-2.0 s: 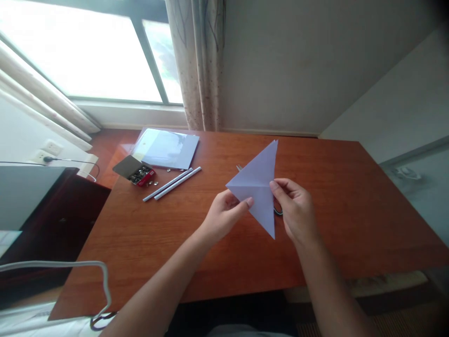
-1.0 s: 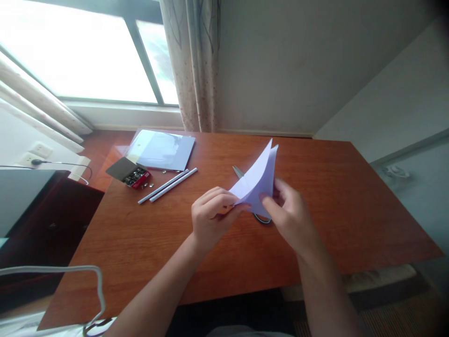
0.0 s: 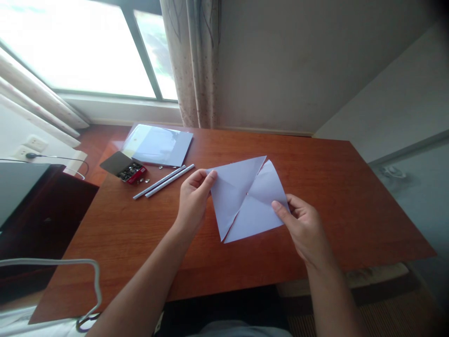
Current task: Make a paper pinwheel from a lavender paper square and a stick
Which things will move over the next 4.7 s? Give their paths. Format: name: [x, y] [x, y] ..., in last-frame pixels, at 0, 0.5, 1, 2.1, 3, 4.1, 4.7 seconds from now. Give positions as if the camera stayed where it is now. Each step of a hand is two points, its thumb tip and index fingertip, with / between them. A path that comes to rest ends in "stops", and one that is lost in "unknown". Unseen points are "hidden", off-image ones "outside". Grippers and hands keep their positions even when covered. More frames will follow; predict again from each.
lavender paper square: [248, 196] [247, 193] [246, 192] [255, 167] [228, 171] [219, 165] [225, 165]
black and white scissors: [253, 194] [253, 194] [253, 194] [253, 194] [257, 198] [278, 235] [266, 241]
left hand: [218, 173]/[215, 181] [235, 188]/[235, 185] [238, 190]/[237, 186] [235, 189]/[237, 188] [237, 189]/[233, 192] [233, 188]/[231, 201] [239, 195]/[235, 206]
right hand: [272, 203]/[269, 206] [272, 203]/[268, 206] [271, 203]/[267, 205] [267, 188]/[265, 186] [262, 212]/[263, 201] [288, 247]/[269, 259] [275, 264]/[260, 267]

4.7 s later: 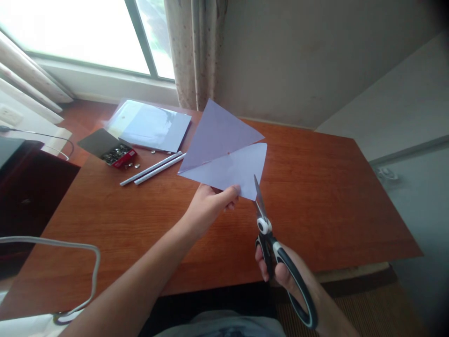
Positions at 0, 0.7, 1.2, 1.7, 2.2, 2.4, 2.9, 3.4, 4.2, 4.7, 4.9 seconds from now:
right hand: [278, 265]/[258, 264] [274, 265]/[256, 262] [275, 263]/[256, 261] [273, 262]/[256, 261] [270, 260]/[257, 262] [270, 260]/[258, 263] [267, 259]/[258, 264] [266, 257]/[259, 266] [264, 256]/[262, 269] stops

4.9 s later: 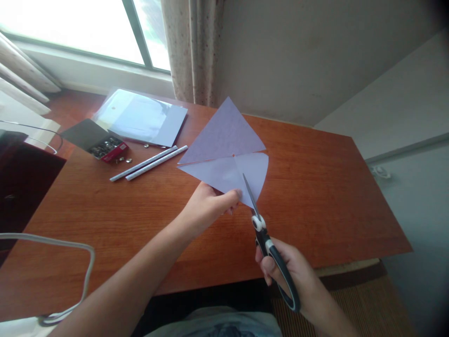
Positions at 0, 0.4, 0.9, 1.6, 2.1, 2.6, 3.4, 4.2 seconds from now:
lavender paper square: [232, 155] [229, 158] [232, 166] [237, 168] stops
left hand: [241, 194]/[236, 203] [242, 194]/[236, 204] [244, 199]/[240, 207] [247, 205]/[243, 212] [247, 206]/[243, 214] [247, 206]/[241, 217] stops

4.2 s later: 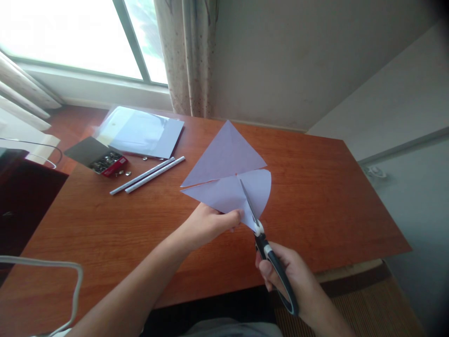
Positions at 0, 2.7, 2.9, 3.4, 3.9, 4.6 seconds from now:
lavender paper square: [234, 174] [234, 182] [238, 175] [232, 175] [236, 186] [240, 182]
black and white scissors: [264, 242] [300, 184] [300, 185] [275, 194] [277, 192] [288, 189]
left hand: [241, 215]/[236, 225] [198, 171]/[216, 183] [237, 203]/[237, 185] [239, 188]/[235, 193] [238, 195]/[234, 204] [241, 198]/[236, 206]
right hand: [256, 259]/[259, 271] [270, 198]/[276, 194] [270, 188]/[275, 188] [245, 200]/[252, 202] [254, 199]/[263, 200] [262, 197]/[267, 200]

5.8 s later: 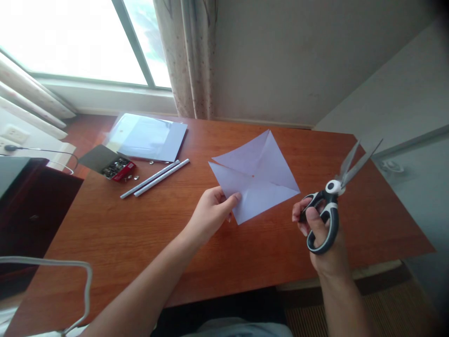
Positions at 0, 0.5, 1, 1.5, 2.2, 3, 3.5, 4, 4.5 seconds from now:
lavender paper square: [253, 176] [232, 161] [224, 158] [226, 158] stops
black and white scissors: [331, 196] [283, 235] [259, 241] [261, 238] stops
left hand: [245, 195]/[237, 206] [239, 187]/[234, 186] [234, 185]/[229, 191] [238, 189]/[233, 193] stops
right hand: [305, 207]/[301, 209] [281, 246]/[273, 254] [256, 256]/[251, 263] [260, 253]/[254, 263] [260, 251]/[255, 263] [260, 250]/[254, 262] [259, 250]/[255, 262] stops

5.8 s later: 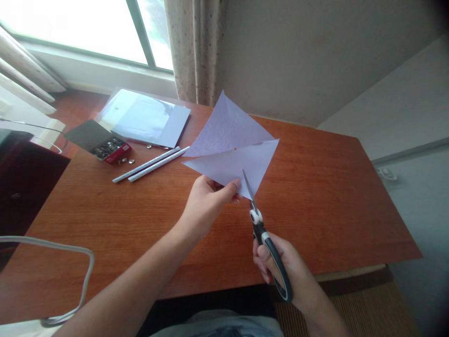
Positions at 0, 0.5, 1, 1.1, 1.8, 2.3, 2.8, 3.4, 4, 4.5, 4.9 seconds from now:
lavender paper square: [234, 148] [234, 148] [234, 148] [234, 148] [229, 168] [231, 161] [229, 161] [234, 163] [237, 159] stops
black and white scissors: [261, 231] [261, 232] [261, 231] [261, 231] [260, 227] [259, 224] stops
left hand: [245, 182]/[239, 186] [244, 182]/[238, 187] [244, 181]/[239, 187] [243, 182]/[238, 187] [247, 185]/[242, 193] [247, 185]/[243, 196] [248, 186]/[243, 196] [249, 187]/[243, 199] [251, 188]/[243, 202] stops
right hand: [255, 244]/[255, 256] [255, 244]/[255, 256] [253, 243]/[256, 256] [253, 244]/[256, 257] [255, 239]/[251, 251] [255, 234]/[248, 247] [255, 234]/[245, 247] [258, 234]/[243, 247] [253, 231]/[247, 244] stops

